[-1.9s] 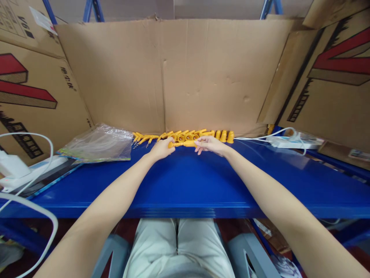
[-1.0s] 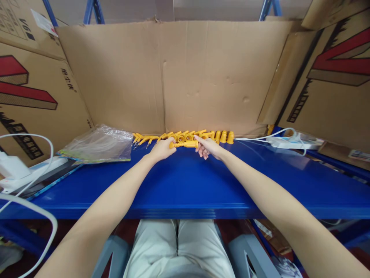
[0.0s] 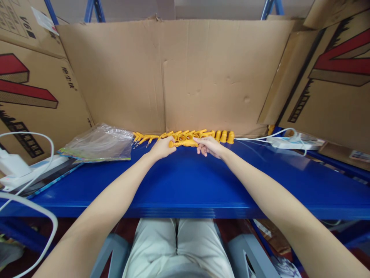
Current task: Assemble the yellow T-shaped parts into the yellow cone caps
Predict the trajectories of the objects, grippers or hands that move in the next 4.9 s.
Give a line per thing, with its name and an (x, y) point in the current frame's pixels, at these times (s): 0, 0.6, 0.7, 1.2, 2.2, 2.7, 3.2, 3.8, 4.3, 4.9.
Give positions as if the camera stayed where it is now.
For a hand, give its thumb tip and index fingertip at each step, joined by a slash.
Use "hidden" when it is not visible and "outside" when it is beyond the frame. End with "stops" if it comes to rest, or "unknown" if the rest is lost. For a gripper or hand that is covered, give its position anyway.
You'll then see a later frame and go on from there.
yellow T-shaped corkscrew: (175, 144) (173, 145) (174, 145) (175, 145) (175, 141) (191, 119) (177, 133) (173, 133) (179, 131) (179, 131)
yellow cone cap: (191, 143) (191, 143) (192, 143) (193, 144) (191, 141) (205, 118) (183, 134) (180, 134) (184, 133) (184, 133)
left hand: (174, 148)/(175, 144) (176, 150)/(173, 148) (177, 150)/(174, 148) (178, 150)/(175, 147) (179, 145)/(176, 138) (178, 149)/(178, 151) (181, 154)/(180, 156) stops
right hand: (191, 137)/(197, 149) (189, 149)/(189, 140) (189, 148)/(188, 141) (189, 149)/(188, 143) (190, 141)/(191, 139) (200, 118)/(203, 116) (186, 136)/(181, 132) (182, 138)/(176, 132) (209, 123)/(206, 119) (216, 137)/(212, 133)

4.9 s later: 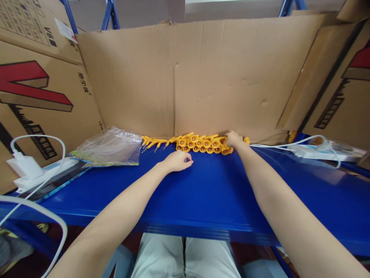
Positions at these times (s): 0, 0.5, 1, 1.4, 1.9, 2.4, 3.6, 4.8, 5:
yellow cone cap: hidden hidden (223, 132) (213, 141) (204, 157) (202, 156) stops
yellow T-shaped corkscrew: (171, 141) (171, 141) (171, 141) (171, 141) (171, 141) (170, 141) (172, 152) (170, 163) (172, 163)
left hand: (192, 163)/(190, 164) (189, 160)/(188, 161) (173, 154)/(168, 152) (172, 154)/(168, 151) (171, 153)/(167, 150) (171, 152)/(167, 149) (177, 139)/(174, 140) (176, 162)/(165, 161) (173, 164)/(168, 164)
right hand: (228, 142)/(224, 138) (229, 137)/(229, 134) (228, 130)/(227, 128) (210, 144)/(209, 140) (203, 161)/(202, 157) (200, 161)/(198, 153) stops

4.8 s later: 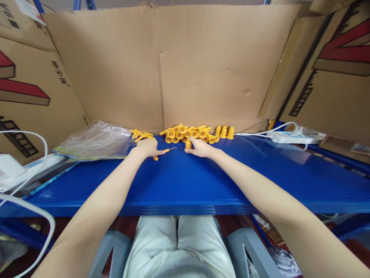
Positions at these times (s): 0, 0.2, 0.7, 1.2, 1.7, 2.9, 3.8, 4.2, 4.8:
yellow cone cap: (188, 145) (188, 146) (192, 144) (192, 143) (187, 143) (186, 142) (187, 142) (192, 134) (194, 121)
yellow T-shaped corkscrew: (160, 154) (161, 154) (167, 148) (166, 146) (169, 144) (170, 143) (170, 143) (176, 140) (189, 115)
left hand: (166, 153)/(155, 153) (163, 155)/(158, 155) (166, 152)/(167, 148) (165, 150)/(166, 146) (169, 149)/(169, 143) (169, 147)/(169, 141) (175, 147)/(170, 141) (176, 148)/(175, 132) (175, 149)/(175, 150)
right hand: (186, 150)/(187, 145) (187, 150)/(187, 145) (193, 148)/(192, 145) (194, 147)/(191, 144) (186, 147)/(180, 141) (187, 132)/(191, 148) (189, 130)/(190, 146) (194, 129)/(192, 133) (191, 125)/(191, 118)

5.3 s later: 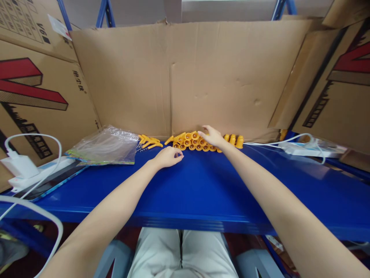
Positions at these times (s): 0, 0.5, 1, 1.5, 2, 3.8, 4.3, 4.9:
yellow cone cap: hidden hidden hidden hidden (233, 142) (235, 147) (234, 147) (207, 154)
yellow T-shaped corkscrew: (156, 144) (156, 144) (156, 144) (156, 144) (156, 144) (156, 144) (167, 151) (178, 154)
left hand: (182, 157)/(182, 158) (182, 157)/(182, 158) (182, 157)/(182, 158) (177, 153)/(177, 154) (160, 151)/(157, 146) (153, 150)/(154, 143) (161, 151)/(168, 147) (174, 156)/(176, 153)
right hand: (199, 132)/(201, 127) (227, 139)/(223, 135) (229, 142)/(225, 137) (231, 144)/(227, 139) (233, 146)/(229, 139) (231, 150)/(233, 147) (231, 151)/(232, 148) (208, 159)/(208, 155)

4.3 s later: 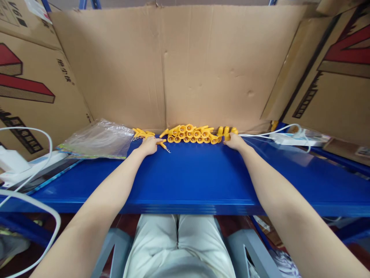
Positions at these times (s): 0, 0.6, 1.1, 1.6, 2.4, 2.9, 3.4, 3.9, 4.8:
yellow cone cap: (227, 138) (201, 146) (196, 144) (196, 142) (191, 140) stops
yellow T-shaped corkscrew: (161, 144) (172, 146) (170, 143) (170, 144) (172, 142) stops
left hand: (156, 145)/(163, 140) (169, 148)/(171, 145) (168, 146)/(170, 143) (168, 147)/(170, 143) (172, 146)/(173, 141) (171, 147)/(171, 142) (170, 145)/(171, 139) (171, 144)/(171, 139) (176, 144)/(172, 139)
right hand: (224, 143)/(226, 140) (202, 150)/(203, 147) (197, 148)/(194, 145) (197, 147)/(196, 145) (191, 144)/(186, 140) (189, 144)/(185, 137) (190, 142)/(192, 143) (190, 132)/(192, 143) (189, 130)/(193, 144)

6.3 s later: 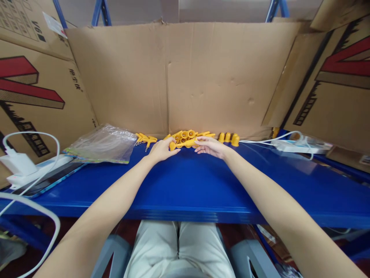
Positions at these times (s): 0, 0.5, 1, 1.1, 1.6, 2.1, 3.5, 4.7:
yellow cone cap: (191, 142) (192, 139) (208, 123) (203, 125) (200, 133) stops
yellow T-shaped corkscrew: (175, 146) (176, 142) (198, 120) (195, 122) (193, 129) (191, 132) hidden hidden
yellow T-shaped corkscrew: (150, 141) (150, 141) (150, 141) (150, 141) (150, 141) (150, 141) (150, 141) (158, 148)
left hand: (179, 149)/(175, 143) (178, 149)/(176, 136) (175, 152)/(176, 151) (175, 152)/(176, 152) (176, 153)/(176, 153) (176, 154)/(176, 155) (176, 153)/(176, 154) (156, 149)/(158, 145)
right hand: (193, 142)/(193, 141) (196, 138)/(198, 136) (204, 126)/(205, 120) (203, 130)/(200, 123) (201, 135)/(197, 125) (223, 137)/(219, 132) (223, 143)/(219, 141) unknown

